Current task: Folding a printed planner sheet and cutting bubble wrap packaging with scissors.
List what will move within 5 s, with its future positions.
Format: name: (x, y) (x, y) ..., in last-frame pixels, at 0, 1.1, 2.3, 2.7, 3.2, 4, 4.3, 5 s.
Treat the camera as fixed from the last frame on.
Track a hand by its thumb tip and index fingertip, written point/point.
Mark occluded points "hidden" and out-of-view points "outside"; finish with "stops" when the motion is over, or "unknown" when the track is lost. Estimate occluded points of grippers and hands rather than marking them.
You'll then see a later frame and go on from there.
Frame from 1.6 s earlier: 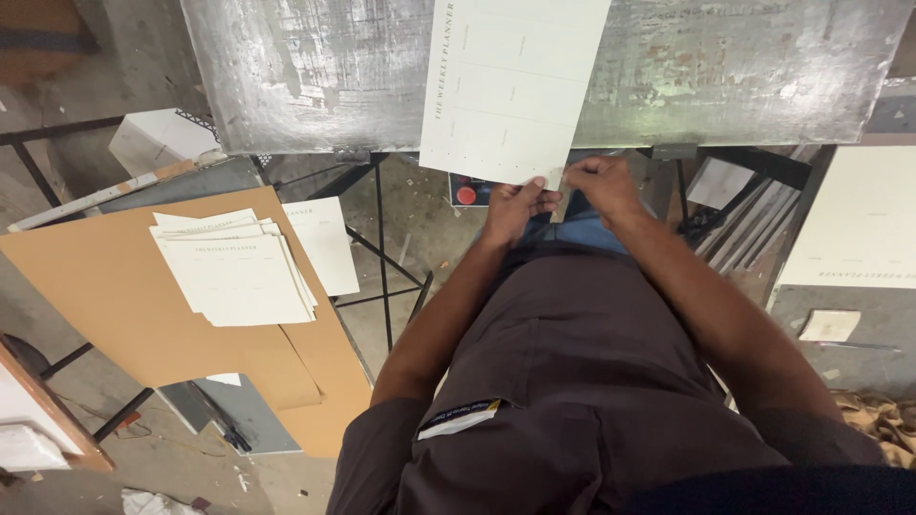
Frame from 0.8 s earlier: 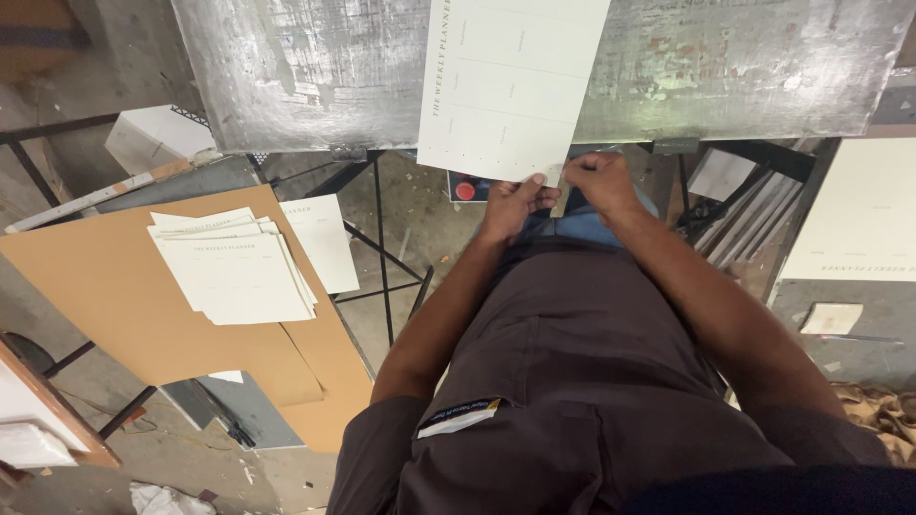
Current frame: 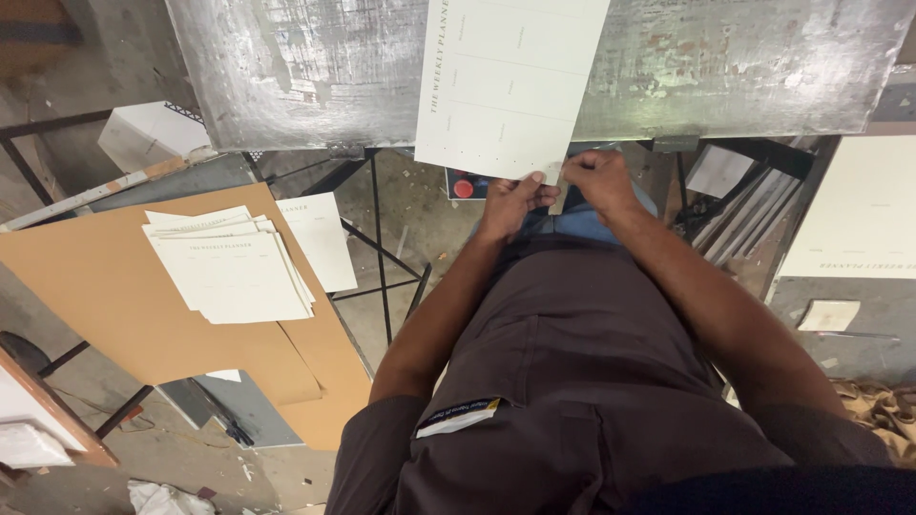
white printed weekly planner sheet: (510, 67) (511, 69) (512, 74) (512, 75) (510, 70) (521, 125) (508, 135) (543, 91)
thin white stick tool: hidden hidden hidden hidden (564, 172) hidden hidden (600, 73)
left hand: (537, 172)/(548, 168) (547, 175)/(548, 169) (551, 174)/(552, 173) (551, 174)/(551, 174) (545, 175)/(545, 174) (441, 203)/(447, 195) (407, 165)/(409, 154) (463, 52)/(466, 37)
right hand: (564, 170)/(563, 169) (563, 170)/(563, 172) (566, 172)/(564, 173) (564, 172)/(562, 173) (568, 172)/(566, 173) (552, 175)/(554, 172) (552, 108)/(553, 101) (609, 78)/(607, 76)

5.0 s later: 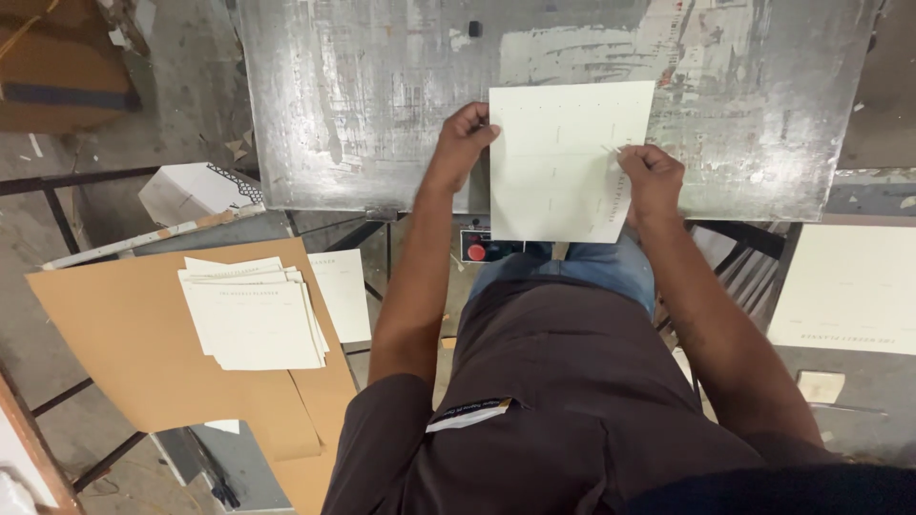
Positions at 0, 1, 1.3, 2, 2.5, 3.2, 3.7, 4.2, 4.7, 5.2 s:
white printed weekly planner sheet: (565, 162) (539, 178) (540, 183) (555, 193) stops
left hand: (500, 128)/(503, 117) (487, 133)/(492, 122) (486, 129)/(477, 105) (600, 135)/(607, 126) (594, 150)/(601, 145) stops

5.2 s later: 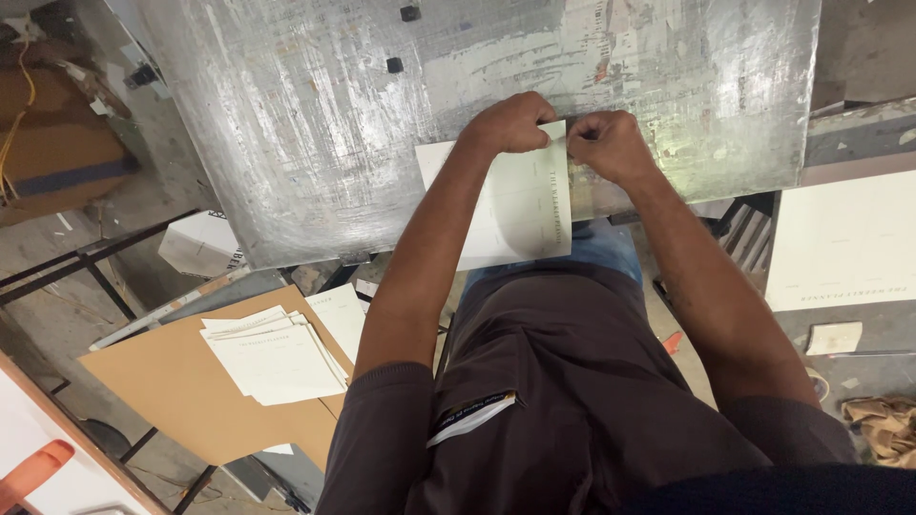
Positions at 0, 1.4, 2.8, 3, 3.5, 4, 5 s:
white printed weekly planner sheet: (504, 197) (501, 199) (501, 200) (501, 200) (500, 200) (500, 198) (514, 227)
left hand: (539, 146)/(549, 135) (539, 145)/(546, 137) (541, 147)/(549, 136) (533, 143)/(548, 138) (533, 144)/(540, 141) (532, 146)/(544, 139) (518, 175)/(513, 167)
right hand: (572, 141)/(572, 143) (568, 142)/(567, 140) (568, 144)/(568, 143) (568, 142)/(569, 141) (567, 142)/(569, 143) (567, 142)/(569, 144) (541, 181)/(539, 167)

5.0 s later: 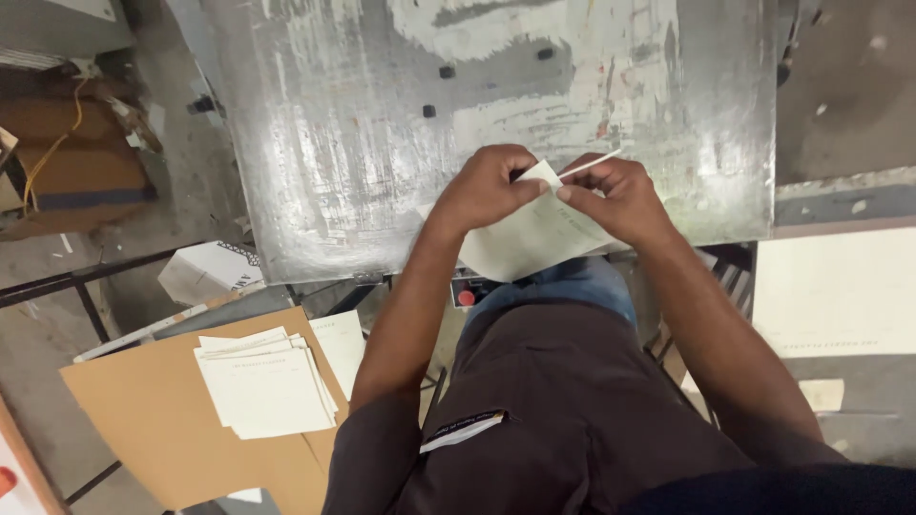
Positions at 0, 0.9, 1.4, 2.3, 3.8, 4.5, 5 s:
white printed weekly planner sheet: (535, 233) (530, 254) (528, 273) (522, 277) (536, 267) (537, 269) (526, 240)
thin white stick tool: (590, 163) (595, 198) (597, 208) (601, 208) (606, 201) (596, 201) hidden
left hand: (542, 188)/(537, 183) (532, 237)/(537, 232) (534, 246)/(541, 238) (540, 243)/(543, 234) (552, 243)/(544, 233) (550, 238)/(549, 232) (550, 247)/(556, 238)
right hand: (560, 194)/(559, 184) (554, 224)/(557, 223) (554, 232)/(557, 232) (557, 229)/(559, 232) (565, 221)/(569, 223) (586, 229)/(603, 228) (569, 236)/(574, 233)

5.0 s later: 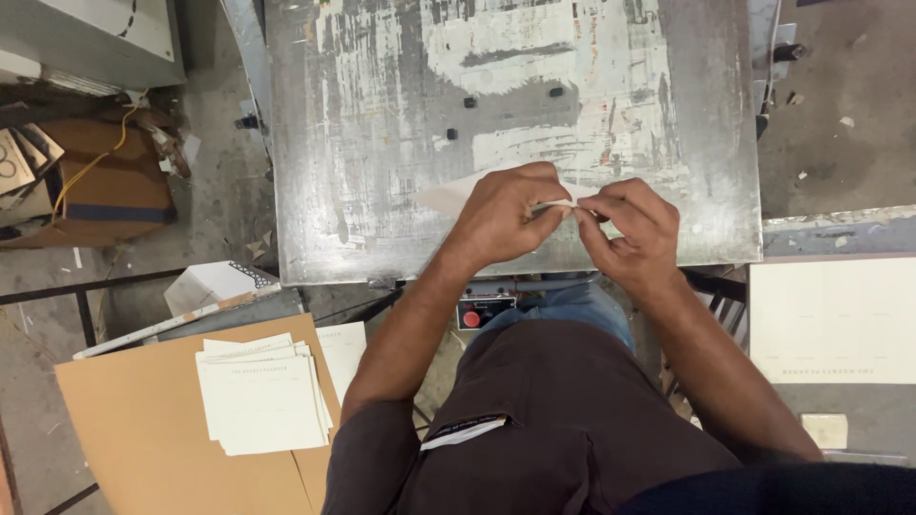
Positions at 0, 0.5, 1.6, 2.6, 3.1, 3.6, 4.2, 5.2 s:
white printed weekly planner sheet: (541, 207) (549, 210) (539, 240) (479, 102) (465, 142) (476, 128) (485, 134) (497, 152)
thin white stick tool: hidden hidden hidden (626, 160) (575, 200) hidden hidden hidden
left hand: (563, 213)/(568, 207) (566, 212)/(565, 212) (535, 215)/(531, 221) (465, 166)/(459, 151) (452, 172)/(439, 153) (463, 175)/(454, 157) (470, 179)/(459, 164) (550, 209)/(535, 187)
right hand: (579, 206)/(584, 199) (579, 212)/(581, 205) (597, 199)/(599, 202) (659, 169)/(660, 172) (594, 204)/(593, 205) (574, 201)/(575, 206) (573, 201)/(576, 204) (558, 209)/(557, 215)

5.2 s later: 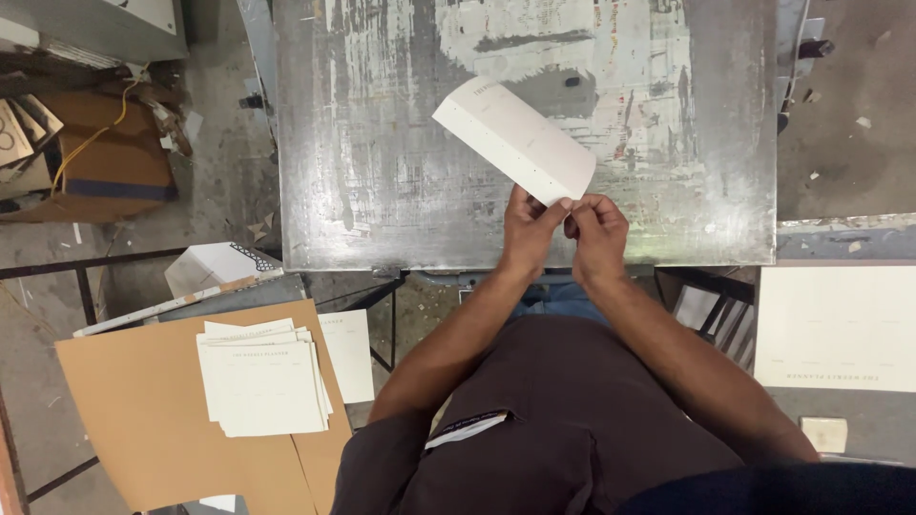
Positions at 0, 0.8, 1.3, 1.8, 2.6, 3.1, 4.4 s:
white printed weekly planner sheet: (515, 140) (564, 211) (557, 223) (571, 193) (580, 195) (580, 190) (564, 188)
thin white stick tool: hidden (631, 126) (628, 107) hidden hidden hidden hidden
left hand: (568, 201)/(554, 178) (496, 242)/(529, 216) (490, 244)/(523, 222) (492, 188)/(501, 164) (499, 165)/(485, 139) (499, 166)/(485, 138) (482, 164)/(471, 145)
right hand: (576, 202)/(575, 208) (626, 166)/(633, 121) (607, 167)/(608, 122) (625, 157)/(629, 145) (643, 158)/(653, 144) (645, 159)/(655, 145) (623, 177)/(633, 146)

